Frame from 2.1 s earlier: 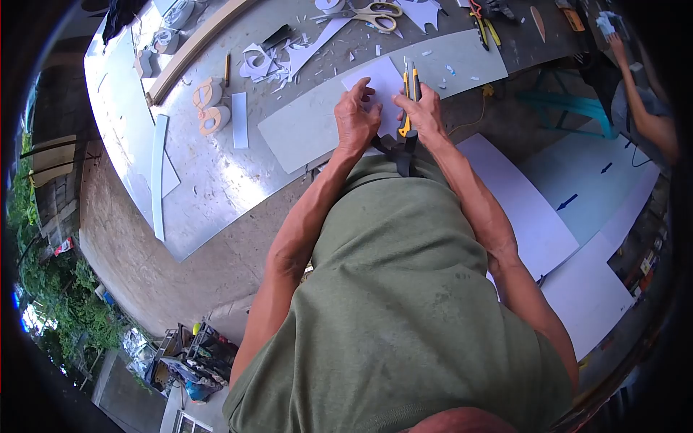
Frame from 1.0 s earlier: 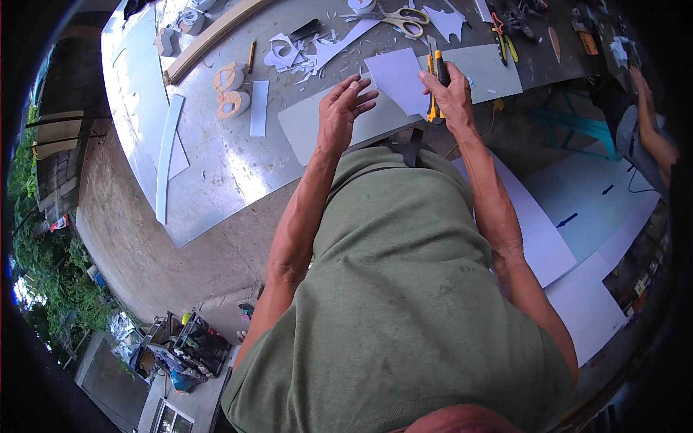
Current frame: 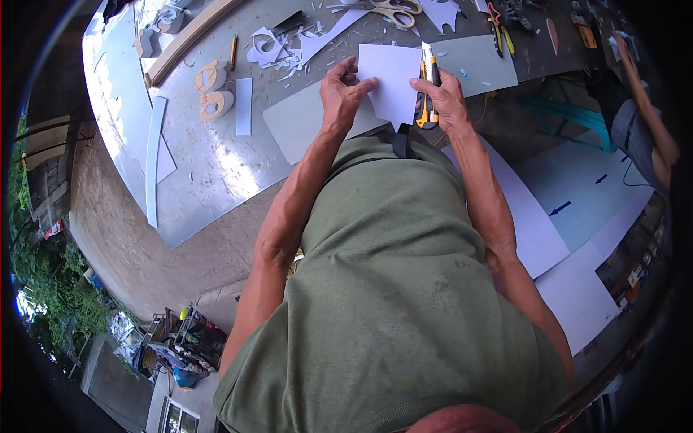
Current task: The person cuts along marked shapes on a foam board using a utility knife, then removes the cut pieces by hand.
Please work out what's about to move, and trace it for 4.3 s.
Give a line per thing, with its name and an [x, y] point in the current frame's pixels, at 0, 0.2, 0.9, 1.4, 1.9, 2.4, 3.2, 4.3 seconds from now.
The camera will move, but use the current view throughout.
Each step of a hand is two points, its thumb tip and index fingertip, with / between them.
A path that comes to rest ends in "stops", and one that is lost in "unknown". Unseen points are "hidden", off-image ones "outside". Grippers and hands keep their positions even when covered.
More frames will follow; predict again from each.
white foam board piece with pencil marks: [390, 82] [387, 75] [380, 80] [399, 117] [395, 133] [369, 89] [361, 85] [362, 86]
yellow and black utility knife: [428, 89] [430, 86] [429, 103] [452, 104] [445, 133] [425, 116] [392, 113] [381, 101]
left hand: [376, 79]/[359, 62] [384, 87]/[381, 77] [381, 85]/[379, 81] [387, 131]/[390, 105] [384, 151]/[389, 126] [335, 111]/[322, 87] [371, 117]/[338, 81] [376, 122]/[340, 84]
right hand: [410, 80]/[418, 80] [413, 77]/[420, 74] [410, 89]/[416, 83] [437, 98]/[427, 79] [457, 111]/[423, 98] [405, 106]/[406, 97] [387, 114]/[392, 108] [383, 111]/[390, 105]

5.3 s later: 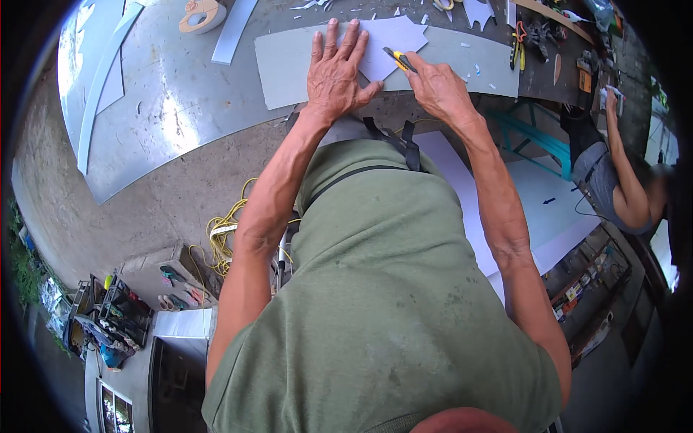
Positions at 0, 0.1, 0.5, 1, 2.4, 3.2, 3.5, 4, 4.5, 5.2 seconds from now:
white foam board piece with pencil marks: [382, 45] [382, 46] [383, 46] [381, 45] [386, 38] [388, 38] [392, 38] [405, 32] [413, 63] [400, 59]
yellow and black utility knife: [407, 65] [407, 65] [409, 64] [406, 53] [403, 75] [426, 72] [437, 72] [449, 68] [468, 85] [454, 78]
left hand: [383, 82]/[366, 32] [382, 81]/[367, 32] [381, 81]/[367, 32] [381, 82]/[367, 32] [383, 78]/[368, 41] [392, 77]/[372, 35] [393, 78]/[380, 36] [368, 28]/[369, 19] [364, 51]/[365, 41] [379, 62]/[358, 41]
right hand: [410, 75]/[412, 64] [409, 75]/[411, 64] [412, 71]/[413, 61] [412, 57]/[413, 56] [398, 68]/[406, 72] [421, 66]/[422, 63] [420, 63]/[428, 59] [435, 54]/[439, 44] [451, 73]/[459, 65] [436, 67]/[445, 59]

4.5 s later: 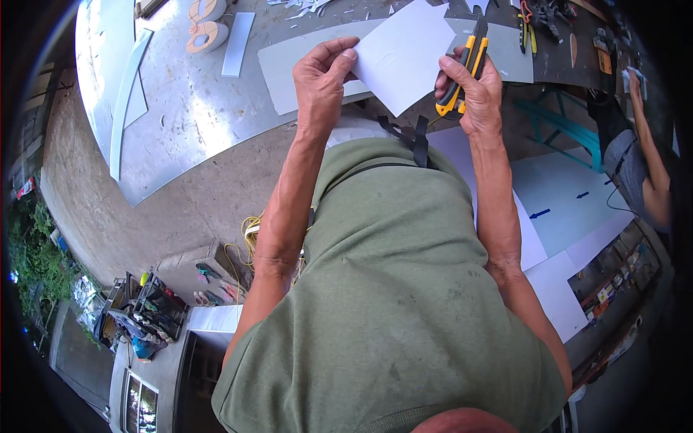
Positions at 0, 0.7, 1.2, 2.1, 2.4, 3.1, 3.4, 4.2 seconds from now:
white foam board piece with pencil marks: [403, 56] [393, 54] [369, 53] [364, 54] hidden hidden hidden [367, 52]
yellow and black utility knife: [463, 71] [451, 67] [416, 62] [397, 49] [396, 50] [395, 49] [395, 49] [389, 53]
left hand: [352, 51]/[353, 41] [371, 60]/[352, 42] [353, 60]/[342, 29] [357, 86]/[339, 34] unknown
right hand: [442, 61]/[452, 52] [429, 58]/[440, 49] [405, 58]/[410, 55] [391, 55]/[399, 49] stops

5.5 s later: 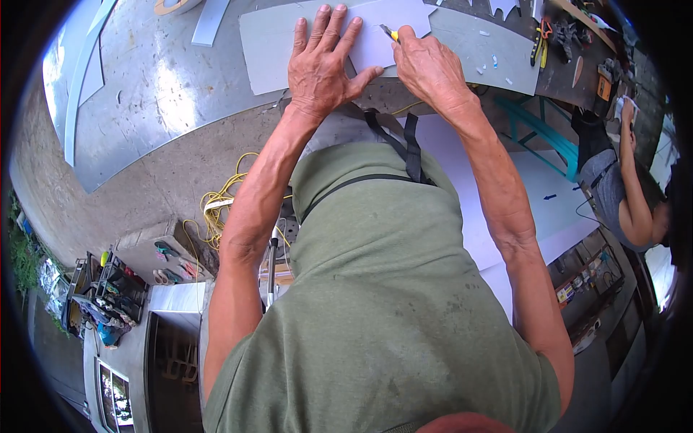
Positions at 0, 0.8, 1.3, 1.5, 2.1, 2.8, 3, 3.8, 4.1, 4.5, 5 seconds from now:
white foam board piece with pencil marks: [381, 30] [383, 33] [385, 36] [386, 34] [388, 34] [392, 32] [393, 32] [397, 30] [400, 30] [401, 34] [401, 36]
yellow and black utility knife: [400, 42] [409, 47] [406, 52] [405, 53] [409, 73] [415, 76] [425, 71] [413, 77] [425, 83] [425, 86] [417, 85]
left hand: [382, 70]/[362, 20] [391, 77]/[367, 31] [385, 81]/[369, 40] [382, 80]/[372, 39] [383, 80]/[372, 44] [384, 82]/[378, 45] [378, 66]/[380, 22] stops
right hand: [397, 47]/[411, 47] [401, 45]/[412, 43] [400, 56]/[413, 58] [397, 57]/[412, 60] [394, 59]/[406, 65] [404, 59]/[414, 65] [412, 57]/[420, 70] [402, 62]/[409, 73] [407, 63]/[416, 74] [413, 72]/[419, 80] [407, 78]/[416, 81]

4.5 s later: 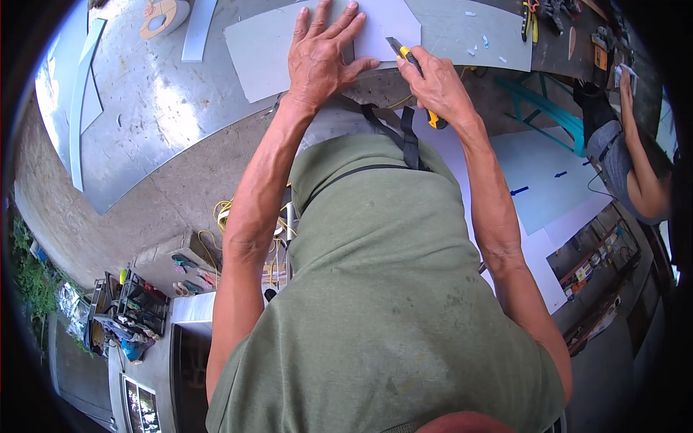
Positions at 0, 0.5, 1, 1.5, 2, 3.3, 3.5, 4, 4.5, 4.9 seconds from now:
yellow and black utility knife: [416, 74] [408, 74] [405, 73] [405, 70] [404, 62] [429, 59] [426, 47] [424, 62] [423, 54] [422, 55]
right hand: [401, 62]/[410, 69] [396, 68]/[407, 70] [394, 67]/[405, 70] [394, 69]/[406, 68] [400, 68]/[411, 65] [422, 35]/[428, 48] [417, 24]/[421, 36] [414, 59]/[425, 60] [417, 57]/[424, 53] [417, 58]/[424, 55]

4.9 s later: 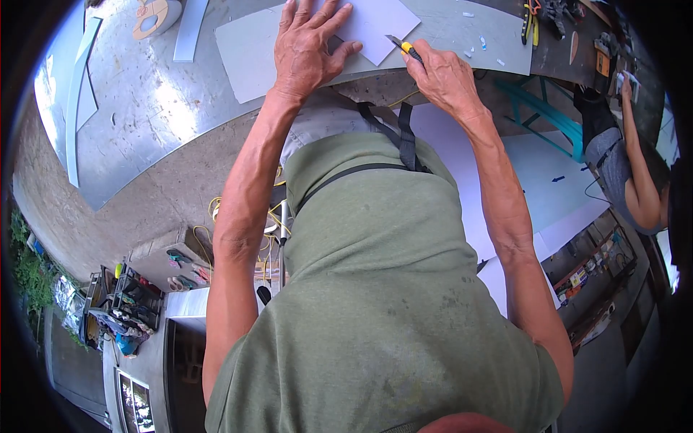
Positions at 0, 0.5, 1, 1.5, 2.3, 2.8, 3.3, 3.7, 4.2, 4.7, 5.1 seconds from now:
white foam board piece with pencil marks: [375, 24] [374, 24] [358, 27] [366, 29] [366, 27] [366, 28] [366, 28] [368, 39] stops
yellow and black utility knife: [416, 56] [416, 58] [416, 77] [415, 69] [414, 67] [413, 65] [408, 70] [418, 68] [408, 70] [406, 73] [427, 80]
left hand: [354, 45]/[347, 5] [354, 44]/[346, 4] [365, 67]/[344, 29] [374, 59]/[362, 26] [375, 59]/[362, 25] [375, 59]/[362, 25] [374, 59]/[361, 27] [370, 72]/[361, 40] stops
right hand: [410, 59]/[418, 56] [409, 60]/[420, 58] [400, 60]/[409, 71] [401, 56]/[408, 63] [402, 55]/[410, 60] [402, 54]/[411, 58] [396, 54]/[406, 59] [405, 53]/[414, 53] [399, 56]/[409, 56] [401, 55]/[406, 62] [410, 56]/[415, 74]

